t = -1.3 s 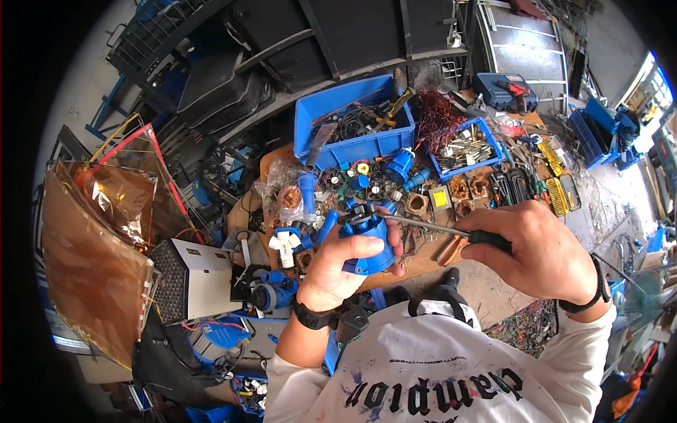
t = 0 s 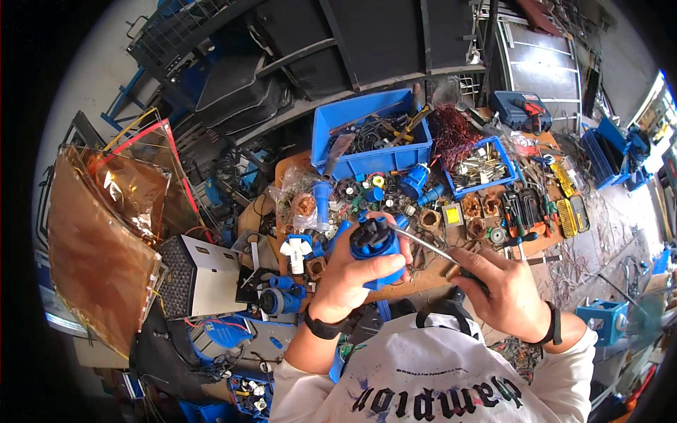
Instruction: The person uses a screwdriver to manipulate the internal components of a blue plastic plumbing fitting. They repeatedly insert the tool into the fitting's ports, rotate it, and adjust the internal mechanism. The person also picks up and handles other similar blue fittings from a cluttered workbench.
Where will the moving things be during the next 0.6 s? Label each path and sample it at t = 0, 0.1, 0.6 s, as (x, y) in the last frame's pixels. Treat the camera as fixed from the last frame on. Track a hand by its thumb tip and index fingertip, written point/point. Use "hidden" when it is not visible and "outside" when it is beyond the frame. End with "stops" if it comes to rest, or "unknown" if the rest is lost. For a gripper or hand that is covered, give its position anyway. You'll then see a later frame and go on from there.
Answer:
left hand: (398, 260)/(397, 225) (403, 261)/(399, 225) (387, 245)/(385, 208)
right hand: (460, 281)/(456, 255) (458, 280)/(457, 252) (475, 282)/(473, 258)

